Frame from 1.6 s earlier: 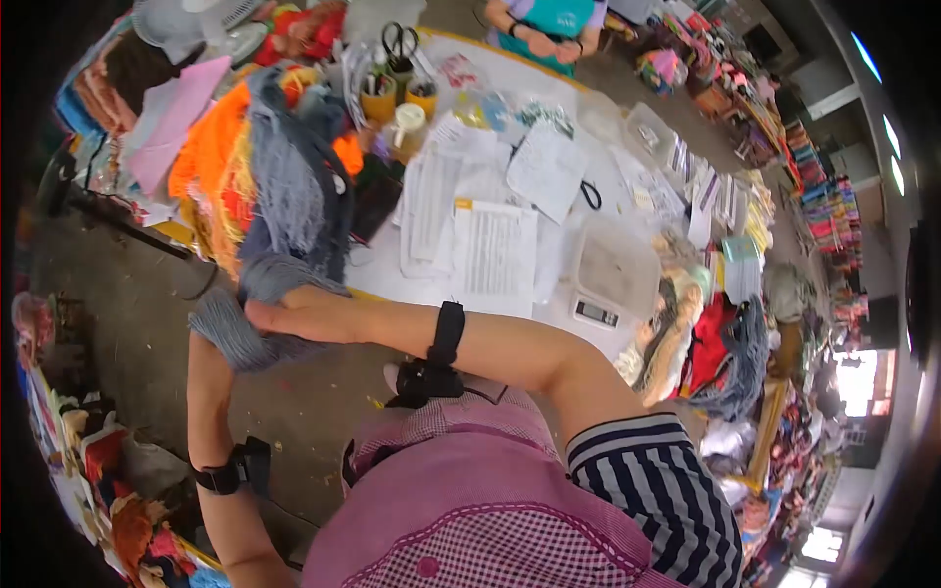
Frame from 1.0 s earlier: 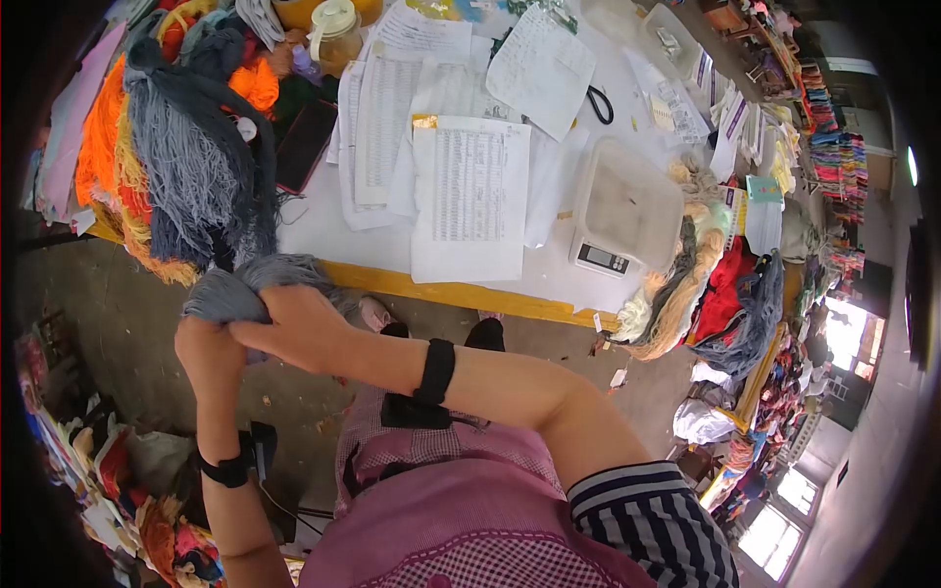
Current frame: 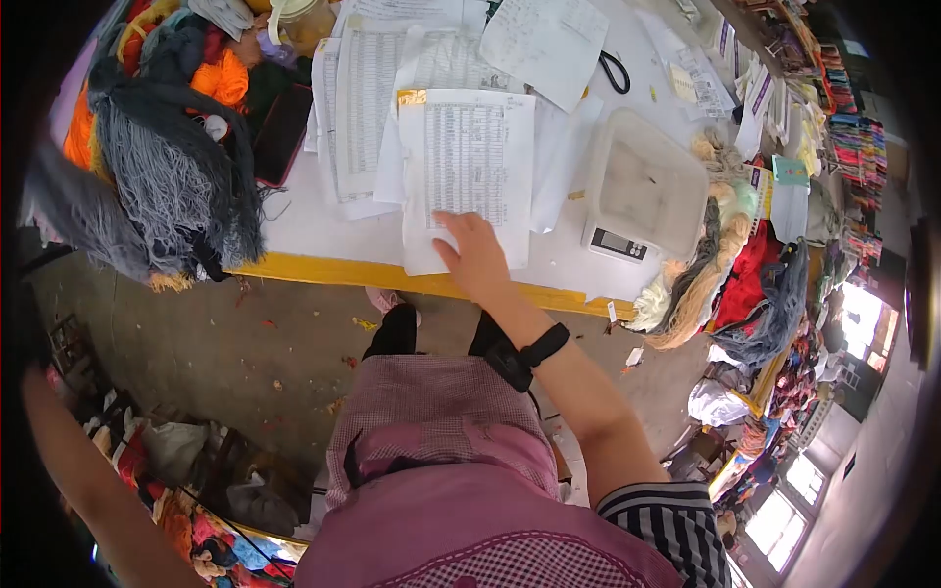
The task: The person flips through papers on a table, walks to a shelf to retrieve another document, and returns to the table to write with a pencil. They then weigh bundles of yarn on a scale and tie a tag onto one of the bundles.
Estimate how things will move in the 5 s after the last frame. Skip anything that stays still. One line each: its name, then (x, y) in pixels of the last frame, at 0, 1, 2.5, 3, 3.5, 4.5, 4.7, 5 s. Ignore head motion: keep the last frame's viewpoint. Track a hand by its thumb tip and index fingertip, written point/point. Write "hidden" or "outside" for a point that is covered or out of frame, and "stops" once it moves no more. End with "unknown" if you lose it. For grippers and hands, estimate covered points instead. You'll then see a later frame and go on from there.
grey knotted yarn bundle: (77, 209) (130, 171) stops
peach yarn bundle: (709, 276) (724, 265) (707, 283) hidden hidden (698, 275) (697, 270) (708, 275)
right hand: (436, 245)/(436, 219) (748, 211)/(744, 206) (746, 196)/(747, 178) unknown

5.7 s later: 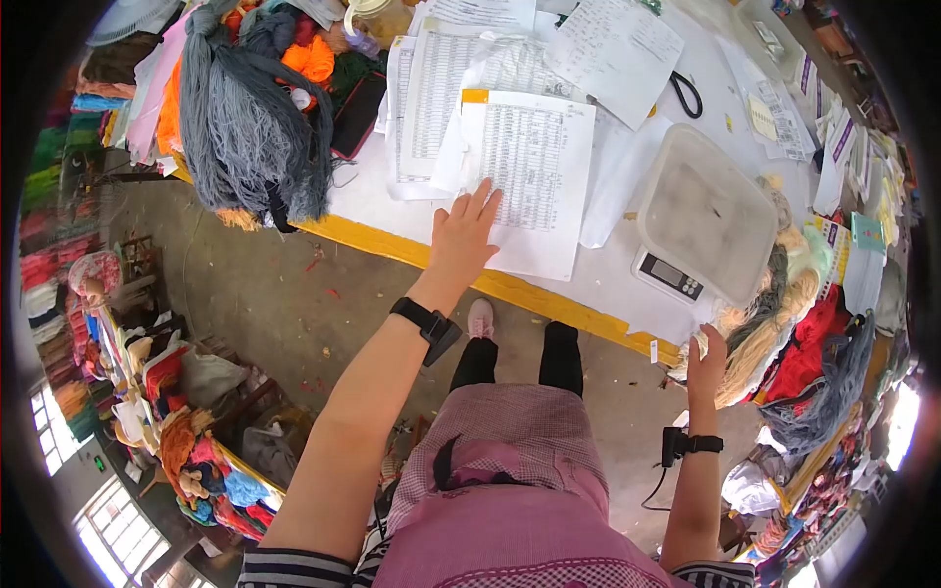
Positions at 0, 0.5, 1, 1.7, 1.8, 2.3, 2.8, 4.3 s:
peach yarn bundle: (767, 335) (767, 335) (767, 335) (784, 298) (785, 302) (765, 325) stops
left hand: (491, 248)/(497, 195) (493, 247)/(499, 190) (490, 246)/(499, 190) (485, 248)/(509, 190) (485, 250)/(507, 190) (491, 250)/(500, 192) (491, 251)/(501, 192) (442, 351)/(436, 345)
right hand: (695, 342)/(705, 327) (689, 350)/(708, 326) (695, 367)/(711, 344) (776, 306)/(801, 299) (775, 314)/(798, 304) (789, 337)/(794, 344) (767, 351)/(778, 342) (822, 327)/(838, 326)

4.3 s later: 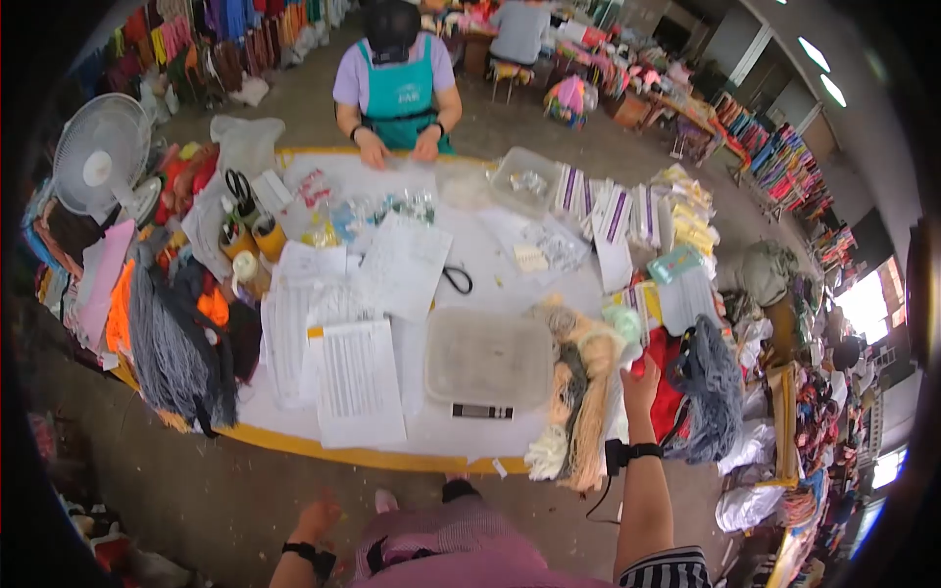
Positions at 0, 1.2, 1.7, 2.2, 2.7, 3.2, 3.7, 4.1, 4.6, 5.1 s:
left hand: (338, 509)/(335, 508) (331, 462)/(332, 446) (345, 433)/(342, 398) (340, 423)/(343, 398) (346, 439)/(344, 403) (340, 423)/(343, 403) (342, 419)/(343, 402) (334, 466)/(331, 453) (278, 556)/(278, 555) (274, 571)/(271, 567)
right hand: (624, 369)/(641, 357) (548, 545)/(549, 546) (552, 541)/(553, 540) (555, 543)/(555, 541) (552, 544)/(553, 542) (550, 541)/(551, 540) (554, 539)/(553, 542) (544, 527)/(545, 521) (472, 501)/(486, 502) (327, 461)/(331, 451)

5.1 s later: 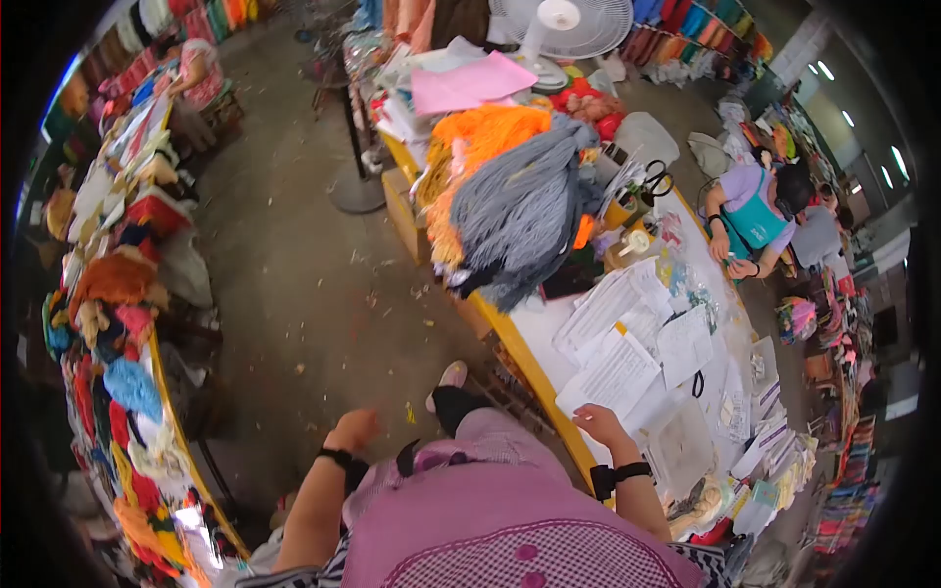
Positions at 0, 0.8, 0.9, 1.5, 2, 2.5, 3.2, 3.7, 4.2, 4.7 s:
left hand: (379, 430)/(375, 423) (399, 290)/(397, 287) (428, 249)/(428, 244) (523, 146)/(536, 128) (517, 151)/(533, 129) (584, 342)/(591, 344) (636, 567)/(638, 564) outside outside outside
right hand: (575, 418)/(578, 413) (542, 195)/(559, 172) (539, 197)/(556, 176) (548, 166)/(578, 150) (557, 192)/(581, 172) (524, 530)/(526, 531) outside outside outside outside

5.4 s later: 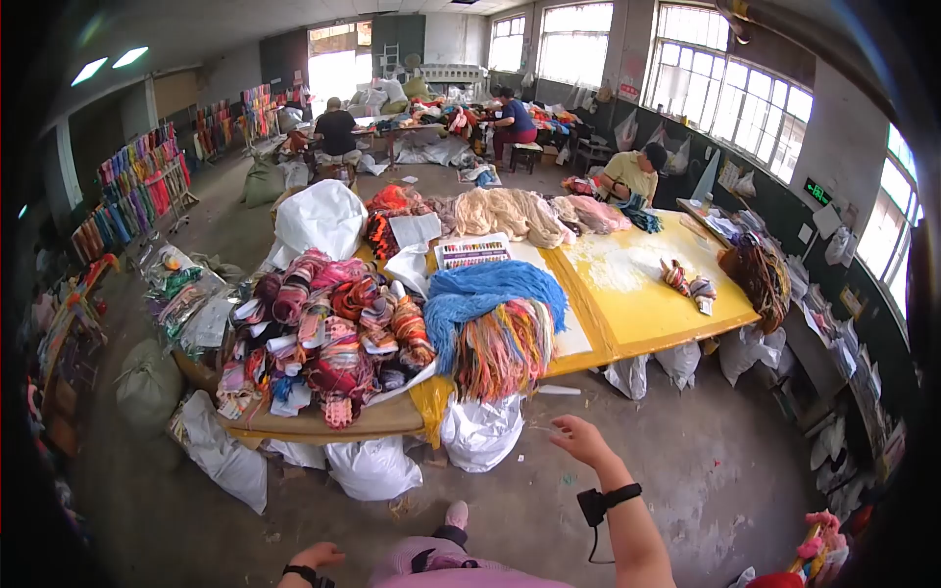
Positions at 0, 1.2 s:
left hand: (346, 557)/(339, 556) (494, 474)/(492, 481)
right hand: (550, 437)/(553, 423) (597, 254)/(594, 250)

